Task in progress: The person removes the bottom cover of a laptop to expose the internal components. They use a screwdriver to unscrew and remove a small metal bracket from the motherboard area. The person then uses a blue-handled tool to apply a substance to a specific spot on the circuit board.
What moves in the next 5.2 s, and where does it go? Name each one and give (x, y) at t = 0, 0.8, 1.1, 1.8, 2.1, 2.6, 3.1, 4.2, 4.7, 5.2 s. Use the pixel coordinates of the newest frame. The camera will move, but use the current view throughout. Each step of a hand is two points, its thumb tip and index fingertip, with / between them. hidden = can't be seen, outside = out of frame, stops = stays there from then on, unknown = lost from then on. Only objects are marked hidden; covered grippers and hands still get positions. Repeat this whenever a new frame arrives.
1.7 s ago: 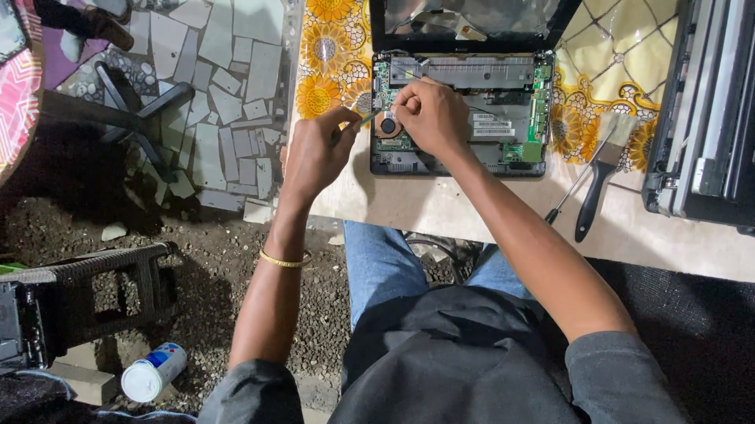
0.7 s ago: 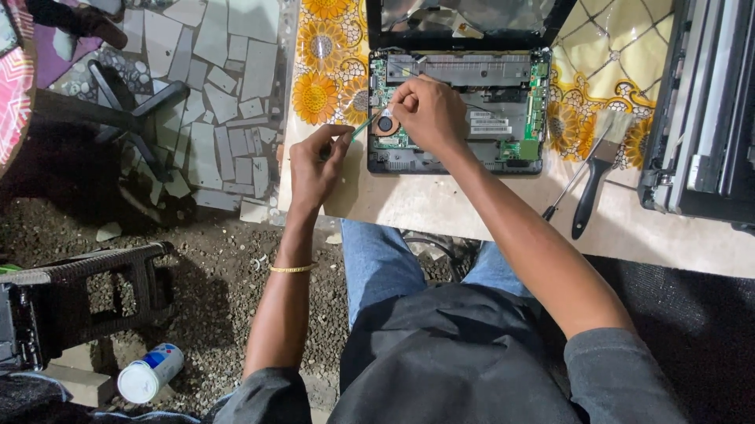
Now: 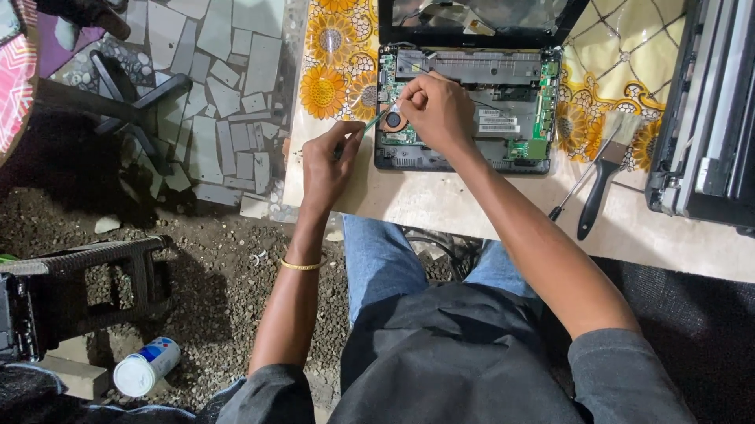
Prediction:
green tester screwdriver: (367, 126) (368, 127) (355, 125) (352, 123) (350, 125) (350, 125) (349, 123) (369, 131) stops
left hand: (359, 135)/(363, 130) (366, 133)/(371, 123) (345, 138)/(351, 127) (344, 136)/(347, 124) (342, 135)/(346, 125) (341, 135)/(346, 124) (340, 130)/(343, 118) (380, 140)/(375, 148) (379, 142)/(378, 135) (380, 144)/(378, 135)
right hand: (406, 100)/(404, 107) (404, 100)/(406, 105) (409, 105)/(407, 104) (402, 104)/(404, 104) (409, 94)/(414, 97) (398, 103)/(401, 103) (413, 95)/(413, 96) (548, 156)/(549, 145) (561, 146)/(544, 139) (563, 151)/(544, 149)

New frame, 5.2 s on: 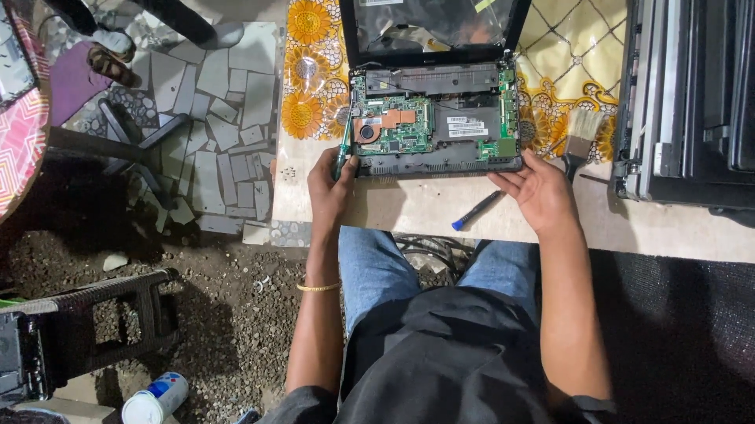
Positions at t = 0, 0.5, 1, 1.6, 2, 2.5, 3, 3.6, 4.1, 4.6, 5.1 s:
green tester screwdriver: (344, 147) (346, 147) (351, 145) (347, 148) (355, 146) (402, 162) (542, 166) (577, 158) stops
black screwdriver with blue cap: (497, 196) (497, 196) (540, 213) (570, 177) (569, 174) (569, 174) (569, 174) (570, 187) (483, 205) (321, 119) (336, 130)
paintbrush with black handle: (574, 159) (574, 159) (578, 159) (592, 136) (600, 124) stops
left hand: (357, 157)/(356, 149) (357, 158)/(353, 149) (357, 160)/(353, 152) (350, 159)/(349, 152) (356, 162)/(352, 151) (394, 189)/(387, 176) (523, 213)/(525, 178) (519, 229)/(527, 208) (474, 202)/(480, 185) (324, 135)/(322, 120) (338, 147)/(326, 114)
right hand: (531, 151)/(514, 151) (548, 163)/(540, 160) (526, 223)/(555, 206) (562, 186)/(571, 184) (525, 185)/(536, 182) (510, 175)/(520, 174) (553, 197)/(560, 194) (563, 220)/(592, 203) (498, 215)/(504, 192) (508, 171)/(527, 139) (483, 204)/(523, 152)

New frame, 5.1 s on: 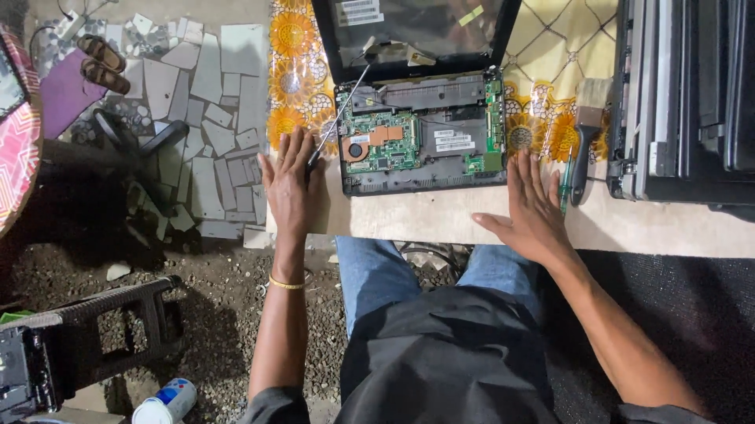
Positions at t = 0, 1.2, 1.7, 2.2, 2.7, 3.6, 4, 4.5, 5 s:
open black laptop with exposed motherboard: (420, 108) (420, 108) (410, 115) (425, 107) (425, 112) (429, 122) stops
black screwdriver with blue cap: (321, 146) (245, 141) (242, 145) (228, 157) (236, 159) (261, 189) (292, 175) (321, 155) (315, 145)
left hand: (324, 162)/(310, 130) (264, 148)/(273, 162) (263, 158)/(266, 154) (249, 153)/(250, 164) (259, 159)/(259, 160) (261, 212)/(246, 196) (261, 169)/(273, 171) (320, 145)/(326, 149) (321, 132)/(328, 142)
right hand: (470, 216)/(510, 162) (515, 72)/(527, 54) (491, 16)/(516, 13) (514, 5)/(530, 4) (525, 15)/(526, 20) (533, 130)/(535, 128) (472, 169)/(509, 129) (471, 185)/(500, 140) (469, 184)/(497, 142)

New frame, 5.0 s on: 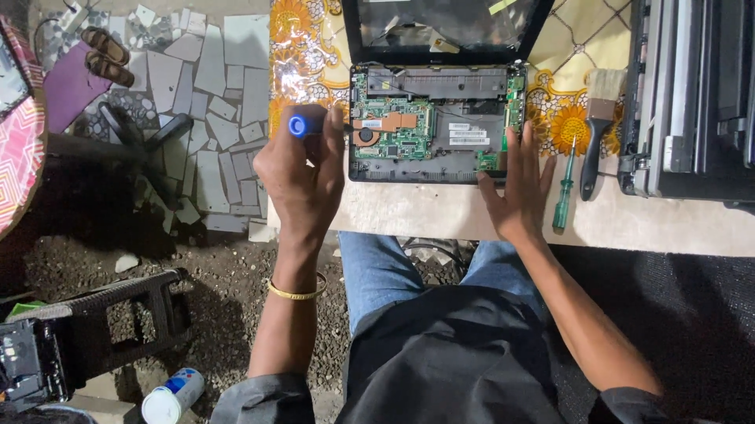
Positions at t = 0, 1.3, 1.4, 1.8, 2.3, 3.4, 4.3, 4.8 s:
black screwdriver with blue cap: (321, 126) (410, 164) (408, 166) (416, 194) (350, 126) (359, 127) (371, 119) (382, 100)
left hand: (327, 113)/(334, 123) (419, 158)/(409, 162) (419, 161)/(410, 165) (425, 195)/(423, 194) (361, 117)/(364, 121) (373, 118)/(371, 125) (393, 111)/(382, 121) (392, 105)/(395, 103)
right hand: (479, 172)/(508, 128) (475, 173)/(509, 130) (475, 173)/(510, 130) (475, 173)/(509, 130) (475, 172)/(510, 131) (474, 173)/(510, 131) (480, 167)/(510, 131) (372, 109)/(369, 91)

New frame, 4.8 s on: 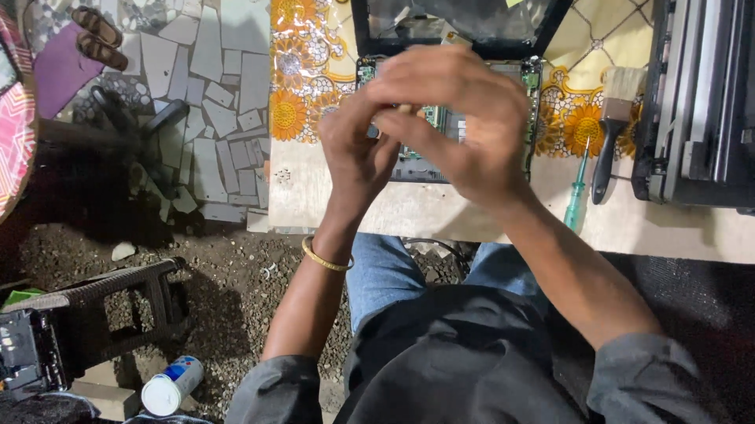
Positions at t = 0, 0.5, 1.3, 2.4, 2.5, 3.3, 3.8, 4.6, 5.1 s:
black screwdriver with blue cap: (399, 104) (412, 93) (403, 72) (447, 91) (450, 83) (417, 66) (430, 84) (428, 62) (420, 73)
left hand: (408, 108)/(410, 104) (416, 103)/(422, 85) (421, 81)/(420, 51) (448, 105)/(440, 125) (445, 98)/(443, 116) (431, 83)/(407, 68) (431, 101)/(410, 116) (421, 97)/(424, 86) (430, 92)/(414, 89)
right hand: (389, 115)/(386, 96) (398, 86)/(397, 78) (398, 64)/(381, 61) (448, 62)/(431, 90) (451, 55)/(431, 83) (415, 40)/(404, 48) (434, 46)/(416, 65) (411, 79)/(410, 50) (409, 84)/(425, 37)

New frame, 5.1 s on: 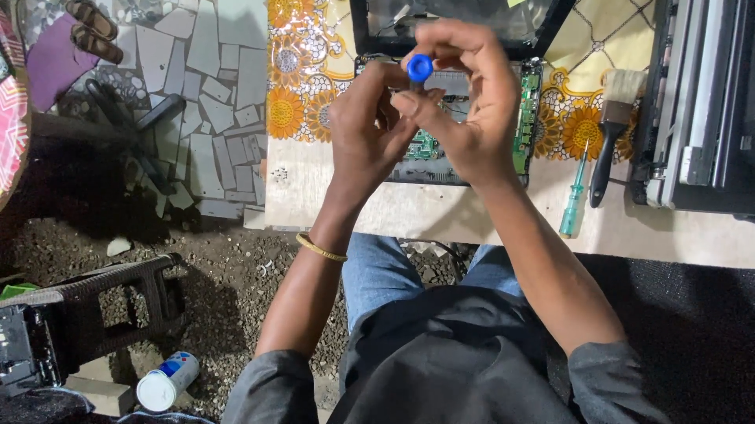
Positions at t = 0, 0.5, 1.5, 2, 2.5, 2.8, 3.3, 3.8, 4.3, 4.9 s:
black screwdriver with blue cap: (418, 77) (419, 78) (394, 66) (376, 96) (175, 150) (143, 161) (252, 143) (248, 145) (349, 102) (335, 84)
left hand: (427, 96)/(411, 93) (428, 100)/(417, 82) (409, 90)/(410, 86) (400, 105)/(402, 97) (166, 138)/(176, 134) (144, 159)/(152, 141) (258, 141)/(257, 133) (258, 141)/(260, 138) (387, 92)/(381, 103) (369, 76)/(363, 92)
right hand: (406, 89)/(422, 41) (408, 88)/(427, 67) (453, 74)/(441, 55) (425, 131)/(424, 122) (348, 156)/(348, 159) (374, 166)/(373, 166) (569, 165)/(565, 172) (590, 152)/(582, 165) (490, 199)/(487, 200) (489, 200)/(485, 200)

